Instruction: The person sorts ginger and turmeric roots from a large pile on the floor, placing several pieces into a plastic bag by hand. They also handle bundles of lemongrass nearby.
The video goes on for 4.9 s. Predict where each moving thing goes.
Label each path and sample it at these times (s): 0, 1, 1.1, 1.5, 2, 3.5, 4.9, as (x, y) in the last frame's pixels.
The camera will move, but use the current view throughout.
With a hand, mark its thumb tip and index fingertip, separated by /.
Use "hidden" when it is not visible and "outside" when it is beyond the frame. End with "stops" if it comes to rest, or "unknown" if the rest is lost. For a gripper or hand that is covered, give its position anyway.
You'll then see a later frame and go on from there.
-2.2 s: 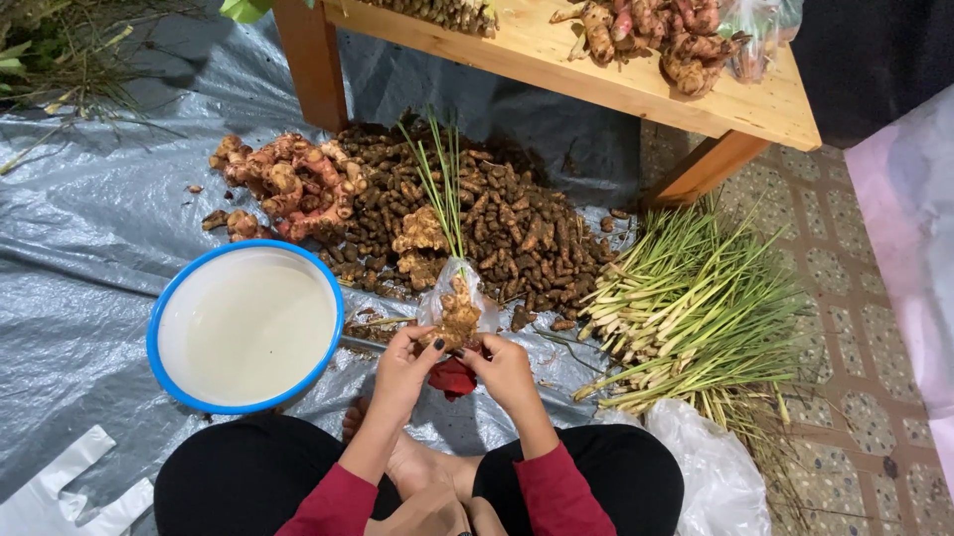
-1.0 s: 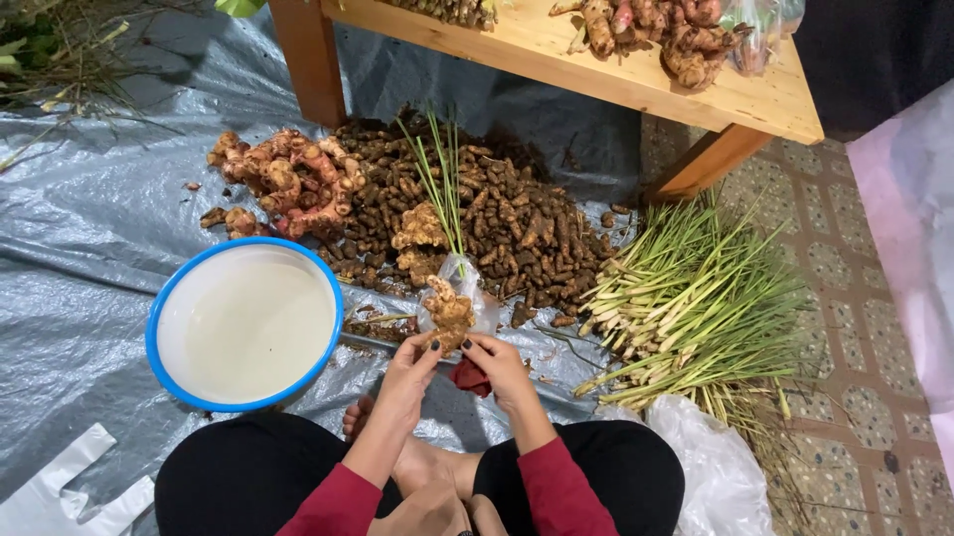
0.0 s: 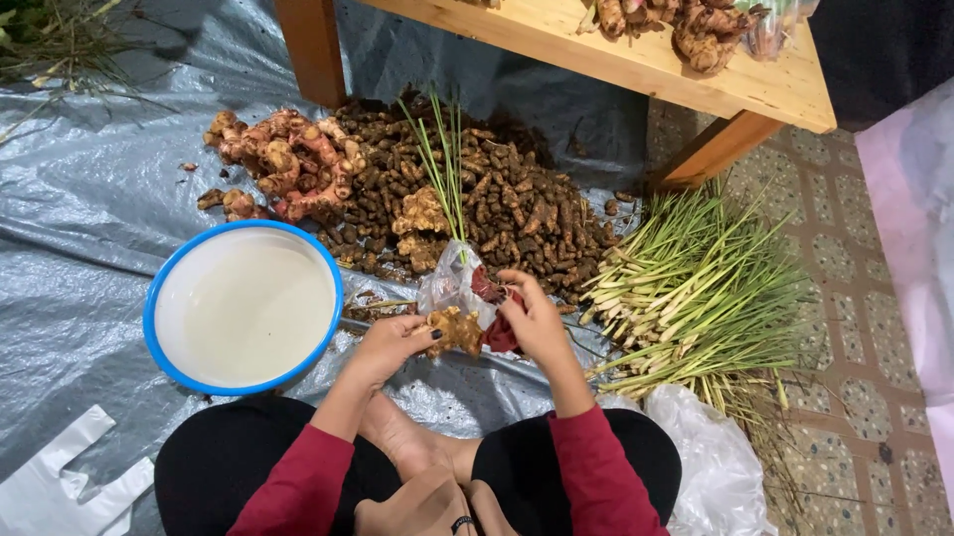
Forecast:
knobby ginger root piece: (453, 331) (438, 322) (441, 317) (440, 307) (429, 314) (432, 304) (441, 317)
red cloth: (499, 316) (464, 313) (464, 319) (485, 345) (454, 318) (472, 334) (474, 315)
left hand: (438, 338)/(433, 323) (436, 325)/(428, 314) (435, 323)/(428, 314) (425, 315)/(416, 303) (433, 316)/(422, 303) (423, 313)/(414, 301) (436, 330)/(426, 309)
right hand: (503, 306)/(501, 272) (457, 333)/(454, 323) (456, 335)/(458, 332) (481, 342)/(489, 322) (459, 338)/(450, 298) (463, 349)/(465, 329) (490, 319)/(485, 288)

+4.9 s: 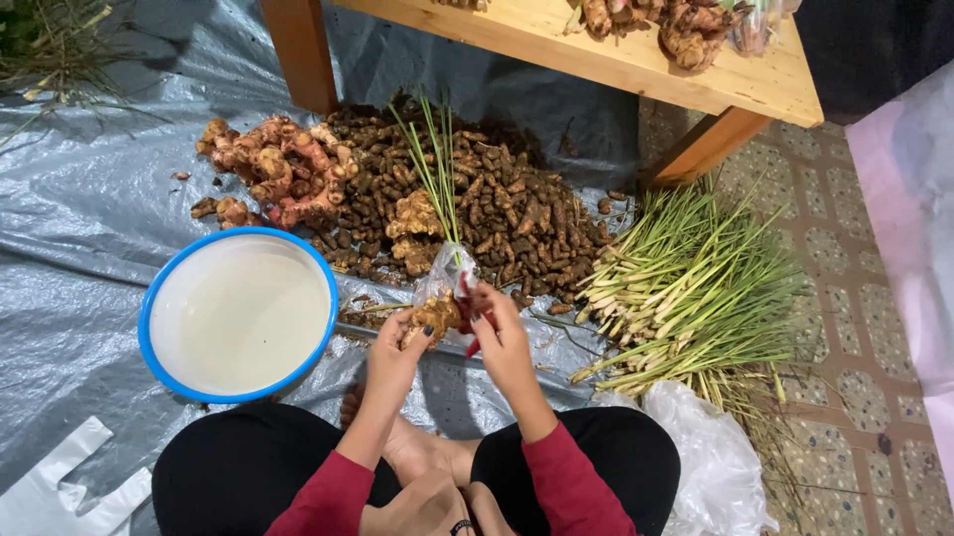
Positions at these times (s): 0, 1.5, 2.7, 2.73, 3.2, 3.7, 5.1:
knobby ginger root piece: (434, 317) (444, 333) (430, 332) (430, 332) (437, 323) (431, 333) (424, 336)
red cloth: (467, 314) (490, 315) (467, 337) (467, 336) (482, 336) (455, 344) (453, 328)
left hand: (429, 330)/(419, 309) (439, 350)/(435, 326) (433, 345)/(425, 323) (433, 345)/(424, 323) (429, 339)/(419, 319) (437, 348)/(432, 323) (429, 345)/(423, 324)
right hand: (482, 317)/(477, 287) (497, 299)/(492, 303) (458, 332)/(457, 316) (458, 332)/(457, 316) (484, 319)/(487, 304) (454, 321)/(460, 322) (440, 348)/(447, 314)

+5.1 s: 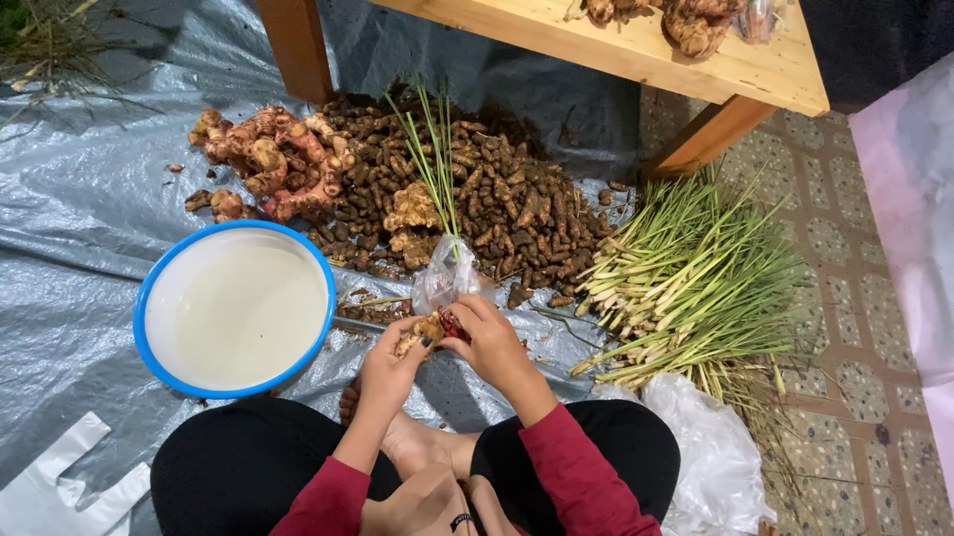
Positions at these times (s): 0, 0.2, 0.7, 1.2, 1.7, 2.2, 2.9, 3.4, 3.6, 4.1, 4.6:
knobby ginger root piece: (422, 332) (422, 327) (436, 325) (446, 323) (437, 341) (436, 343) (447, 357) (445, 347) stops
red cloth: (452, 325) (460, 322) (471, 303) (493, 320) (477, 331) (464, 323) (491, 323) (500, 327) (508, 328) (481, 350) (481, 352)
left hand: (428, 342)/(422, 320) (426, 337)/(419, 315) (433, 340)/(432, 315) (426, 340)/(440, 323) (443, 354)/(446, 327) (438, 349)/(434, 329) (430, 366)/(434, 339) (441, 356)/(436, 330) (446, 359)/(444, 333) (452, 359)/(450, 333) (456, 360)/(459, 333)
right hand: (438, 344)/(446, 310) (441, 341)/(451, 308) (469, 312)/(464, 289) (500, 309)/(502, 282) (483, 319)/(490, 289) (485, 318)/(485, 311) (520, 305)/(510, 302) (534, 293)/(521, 296) (531, 302)/(518, 300) (489, 357)/(481, 334) (480, 355)/(474, 339)

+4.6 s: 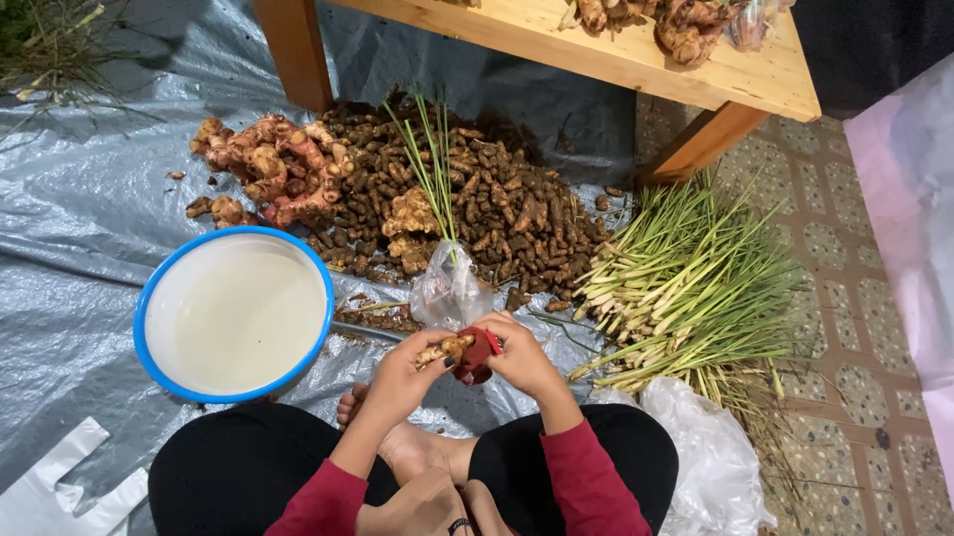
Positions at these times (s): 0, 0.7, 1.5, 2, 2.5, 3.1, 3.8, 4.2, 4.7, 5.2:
knobby ginger root piece: (444, 351) (447, 357) (443, 352) (441, 350) (454, 350) (452, 344) (465, 356) (454, 344) stops
red cloth: (475, 354) (475, 369) (472, 365) (467, 360) (506, 342) (509, 352) (508, 348) (498, 355) (483, 357) (480, 358)
left hand: (451, 362)/(453, 336) (458, 362)/(455, 340) (444, 359)/(441, 340) (449, 352)/(443, 340) (440, 358)/(438, 334) (437, 350)/(428, 331) (460, 366)/(452, 342) (447, 358)/(432, 337) (455, 361)/(439, 335) (457, 375)/(447, 346)
right hand: (474, 357)/(468, 342) (473, 365)/(474, 351) (472, 347)/(470, 345) (472, 343)/(466, 348) (521, 327)/(512, 316) (506, 345)/(514, 330) (506, 344)/(514, 323) (506, 353)/(507, 336) (469, 360)/(479, 338) (481, 353)/(474, 342)

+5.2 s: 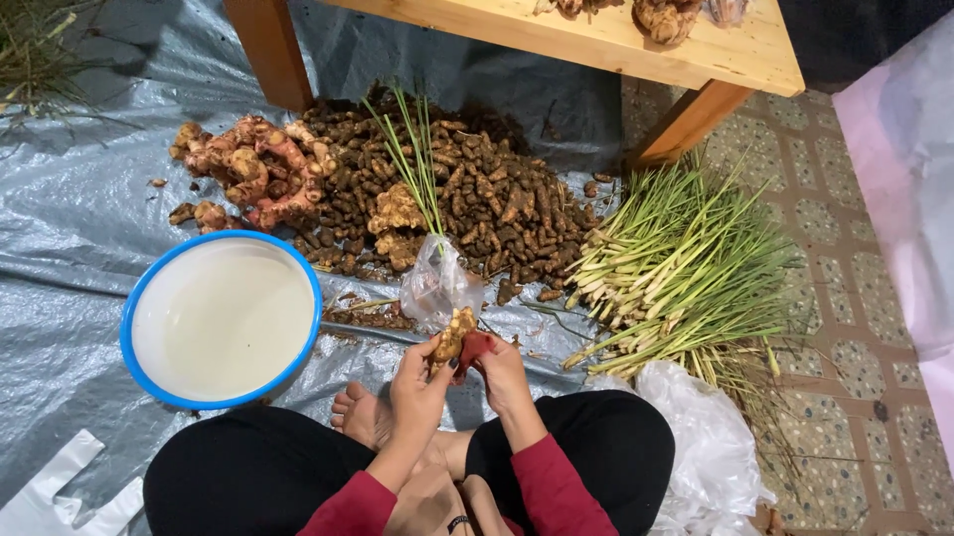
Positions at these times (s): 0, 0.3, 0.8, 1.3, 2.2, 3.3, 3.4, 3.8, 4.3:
knobby ginger root piece: (452, 338) (454, 342) (435, 324) (438, 325) (435, 345) (433, 346) (432, 344) (443, 331) (435, 343)
red cloth: (473, 351) (470, 358) (478, 355) (477, 351) (455, 335) (456, 349) (457, 350) (475, 338) (461, 347)
left hand: (449, 370)/(438, 341) (449, 375)/(443, 343) (426, 344)/(412, 329) (430, 346)/(414, 330) (446, 358)/(436, 332) (442, 357)/(438, 332) (439, 353)/(438, 328) (439, 351)/(432, 326) (441, 357)/(441, 330)
right hand: (473, 347)/(466, 336) (478, 348)/(467, 340) (485, 334)/(472, 343) (490, 335)/(484, 325) (453, 343)/(457, 320) (450, 341)/(454, 332) (453, 340)/(452, 332) (486, 331)/(482, 325) (456, 337)/(461, 333)

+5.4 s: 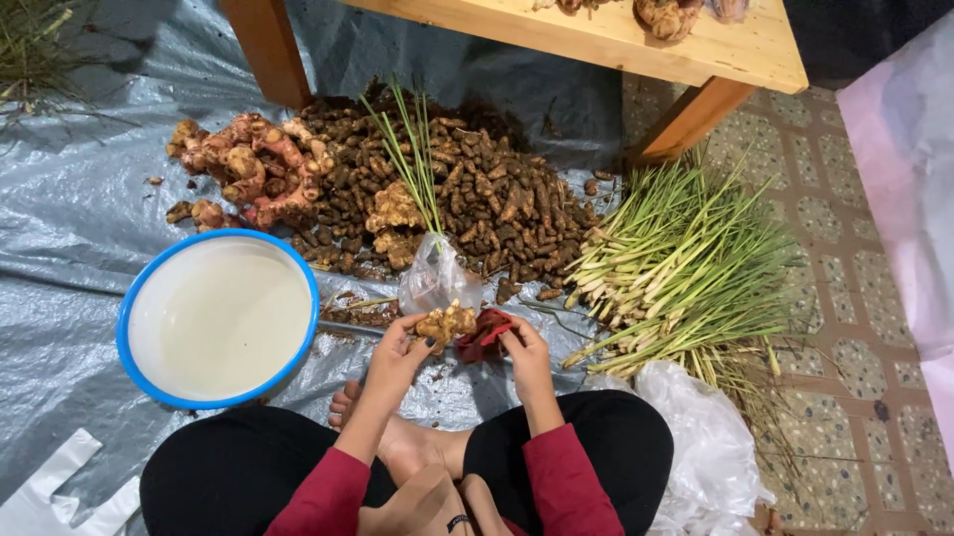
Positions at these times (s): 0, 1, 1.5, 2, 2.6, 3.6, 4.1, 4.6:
knobby ginger root piece: (444, 325) (455, 336) (454, 340) (454, 344) (462, 343) (444, 348) (444, 344) (466, 348)
red cloth: (483, 337) (495, 339) (482, 331) (472, 332) (507, 330) (476, 340) (466, 347) (493, 346)
left hand: (431, 344)/(424, 320) (442, 357)/(434, 331) (450, 359)/(443, 335) (454, 362)/(450, 334) (450, 360)/(443, 336) (447, 353)/(435, 341) (448, 345)/(440, 336) (452, 360)/(443, 340)
right hand: (501, 331)/(496, 319) (494, 328)/(504, 315) (478, 331)/(479, 318) (481, 326)/(476, 317) (519, 311)/(511, 310) (464, 351)/(470, 326) (469, 338)/(468, 338) (505, 322)/(506, 318)

